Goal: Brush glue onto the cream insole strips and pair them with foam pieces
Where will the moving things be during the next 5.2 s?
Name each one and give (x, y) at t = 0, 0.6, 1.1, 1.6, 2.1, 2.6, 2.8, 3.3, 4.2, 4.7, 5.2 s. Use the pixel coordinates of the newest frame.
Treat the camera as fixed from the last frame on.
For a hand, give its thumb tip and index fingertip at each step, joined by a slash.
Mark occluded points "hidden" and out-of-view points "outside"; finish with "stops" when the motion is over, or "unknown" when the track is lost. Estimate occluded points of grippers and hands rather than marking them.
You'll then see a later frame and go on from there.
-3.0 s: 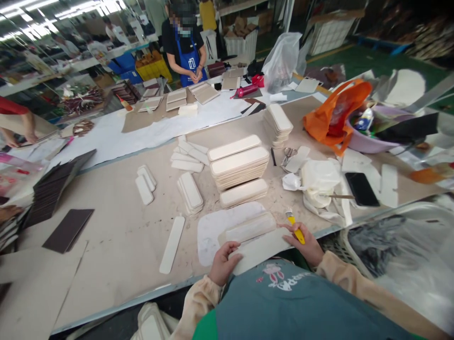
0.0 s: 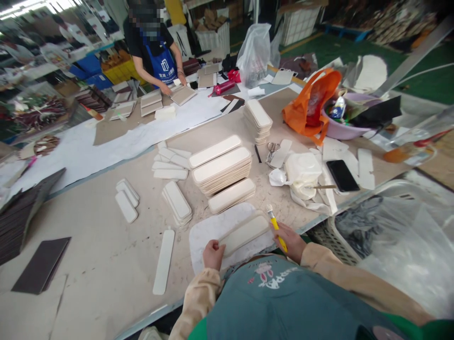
yellow-handled glue brush: (277, 230) (284, 226) (289, 213) (287, 201) (289, 197) (295, 189) (296, 191) (298, 191) (287, 195) (280, 194) (275, 189)
white foam piece: (244, 235) (248, 237) (251, 236) (246, 227) (249, 222) (259, 214) (258, 214) (263, 217) (245, 221) (238, 216) (236, 207)
cream insole strip: (244, 236) (247, 238) (250, 236) (245, 228) (248, 223) (258, 215) (257, 215) (262, 218) (245, 222) (238, 217) (236, 208)
left hand: (222, 245)/(219, 244) (229, 244)/(225, 246) (219, 231)/(220, 229) (216, 234)/(214, 231) (218, 230)/(217, 227) (231, 229)/(231, 225) (232, 230)/(231, 224) (237, 234)/(234, 228) (220, 234)/(221, 228) (216, 227)/(218, 223) (214, 217)/(217, 214)
right hand: (276, 239)/(275, 240) (280, 236)/(282, 235) (283, 219)/(287, 215) (276, 207)/(285, 203) (278, 201)/(286, 198) (285, 194)/(291, 191) (284, 195)/(292, 191) (288, 197)/(294, 192) (274, 200)/(283, 196) (267, 198)/(276, 196) (263, 192)/(273, 191)

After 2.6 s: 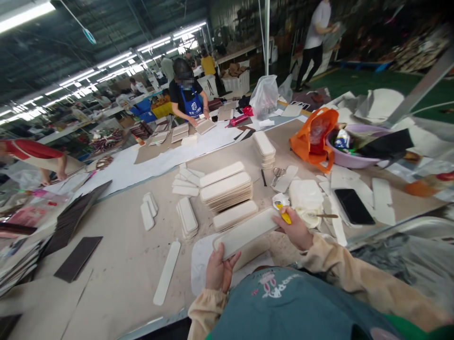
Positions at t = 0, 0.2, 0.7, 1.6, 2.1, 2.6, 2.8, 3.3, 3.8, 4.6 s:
yellow-handled glue brush: (284, 213) (284, 216) (287, 215) (276, 218) (272, 217) (270, 212) (268, 209) (263, 203) (262, 200) (265, 240)
white foam piece: (248, 232) (247, 233) (251, 236) (236, 238) (232, 234) (233, 226) (232, 220) (232, 212) stops
cream insole strip: (248, 233) (247, 234) (251, 237) (237, 239) (233, 235) (233, 227) (233, 221) (232, 213) stops
left hand: (223, 243)/(224, 240) (224, 245)/(224, 240) (227, 249)/(227, 244) (214, 248)/(217, 243) (213, 241)/(215, 238) (213, 232)/(216, 231) (213, 225)/(213, 230) (215, 218)/(214, 223) (214, 218)/(211, 219) (216, 274)/(217, 265)
right hand: (273, 217)/(282, 215) (272, 218)/(282, 215) (276, 220)/(285, 216) (263, 221)/(274, 219) (260, 219)/(270, 219) (258, 214)/(269, 214) (257, 211)/(267, 211) (252, 203)/(261, 205) (253, 201)/(260, 202) (260, 243)/(260, 242)

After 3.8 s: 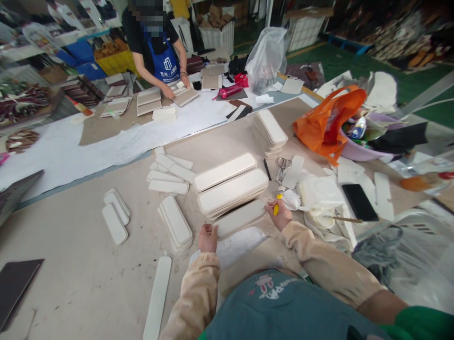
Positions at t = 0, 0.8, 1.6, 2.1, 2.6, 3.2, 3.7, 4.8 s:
yellow-handled glue brush: (277, 204) (290, 259) (249, 284) (278, 263) (272, 278) (270, 275) (297, 266) (285, 262)
left hand: (214, 226)/(210, 227) (225, 296)/(224, 284) (231, 308)/(233, 290) stops
right hand: (267, 205)/(273, 206) (286, 264)/(282, 260) (247, 293)/(247, 295) (274, 268)/(273, 270) (272, 285)/(270, 287) (269, 280)/(270, 283) (295, 271)/(291, 270) (284, 270)/(282, 269)

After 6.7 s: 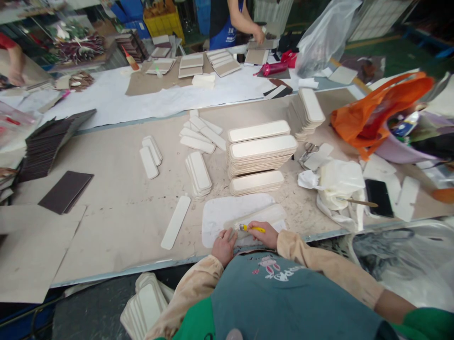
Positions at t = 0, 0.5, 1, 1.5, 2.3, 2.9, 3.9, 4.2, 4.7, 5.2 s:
yellow-handled glue brush: (250, 228) (288, 220) (264, 233) (291, 222) (299, 221) (293, 216) (294, 209) (296, 206) (306, 215) (294, 207)
white foam piece: (176, 222) (176, 222) (176, 222) (176, 222) (177, 217) (177, 218) (143, 219) (221, 219) (269, 226) (261, 219)
left hand: (234, 246)/(237, 234) (234, 245)/(237, 234) (232, 244)/(237, 234) (231, 245)/(237, 234) (174, 234)/(170, 232) (170, 236)/(171, 237) (140, 234)/(136, 233) (214, 227)/(214, 228) (255, 235)/(252, 234) (239, 227)/(235, 225)
right hand: (250, 231)/(249, 233) (285, 221)/(282, 222) (264, 237)/(260, 239) (288, 226)/(285, 226) (294, 224)/(293, 220) (289, 220)/(288, 217) (289, 211)/(287, 209) (289, 208)/(291, 209) (298, 218)/(305, 220) (288, 211)/(290, 211)

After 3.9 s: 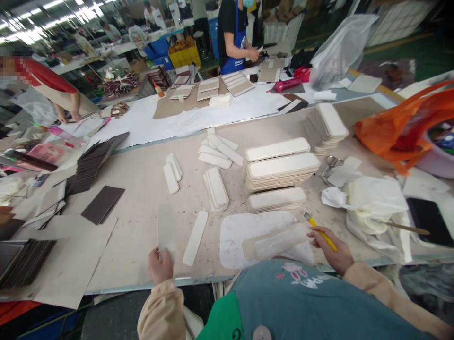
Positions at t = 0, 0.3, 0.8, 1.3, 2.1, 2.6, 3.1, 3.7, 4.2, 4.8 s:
yellow-handled glue brush: (320, 231) (323, 229) (336, 239) (319, 229) (317, 227) (330, 236) (320, 224) (317, 222) (325, 232) (330, 218)
white foam piece: (166, 234) (241, 239) (294, 249) (284, 240) (280, 240) (281, 240) (281, 239) (280, 239) (287, 233) (308, 246)
cream insole strip: (277, 241) (277, 241) (277, 241) (277, 241) (277, 241) (277, 241) (277, 241) (277, 241) (282, 233) (297, 242)
left hand: (163, 250)/(160, 248) (234, 248)/(234, 249) (278, 259)/(274, 257) (258, 247)/(254, 244) (257, 248)/(249, 240) (257, 248)/(253, 242) (257, 248)/(252, 243) (257, 247)/(253, 244) (267, 246)/(265, 243) (299, 236)/(286, 222)
right hand: (314, 234)/(312, 231) (315, 232)/(317, 232) (325, 242)/(334, 245) (313, 233)/(315, 233) (309, 231)/(312, 231) (328, 247)/(322, 244) (309, 233)/(310, 234) (306, 233)/(309, 232) (314, 248)/(318, 247) (315, 233)/(327, 234)

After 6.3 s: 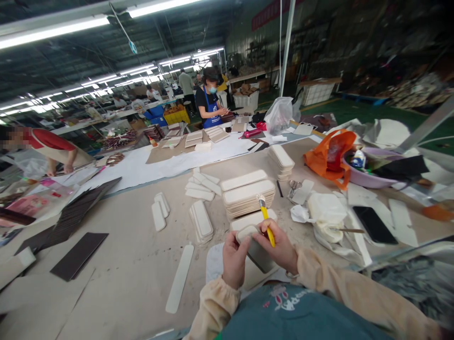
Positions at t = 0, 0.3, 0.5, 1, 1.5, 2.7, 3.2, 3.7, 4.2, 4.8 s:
yellow-handled glue brush: (267, 222) (263, 227) (269, 232) (289, 226) (294, 222) (305, 212) (297, 217) (285, 208) (289, 209) (295, 244)
white foam piece: (254, 247) (246, 245) (237, 239) (242, 233) (249, 229) (267, 237) (261, 229) (255, 216) stops
cream insole strip: (254, 248) (246, 246) (237, 240) (242, 235) (248, 231) (266, 238) (261, 230) (255, 217) (254, 218) (253, 221)
left hand: (248, 239)/(245, 237) (225, 226)/(224, 220) (209, 224)/(208, 221) (214, 230)/(214, 225) (223, 231)/(223, 228) (251, 251)/(248, 248) (239, 236)/(238, 243) (234, 222)/(233, 227) (231, 228)/(229, 229) (236, 289)/(239, 280)
right hand: (256, 235)/(264, 234) (254, 248)/(263, 241) (261, 251)/(269, 243) (277, 235)/(286, 232) (281, 227)/(290, 224) (294, 214)/(301, 215) (285, 218)/(292, 220) (275, 208)/(281, 210) (278, 209)/(283, 211) (295, 242)/(291, 244)

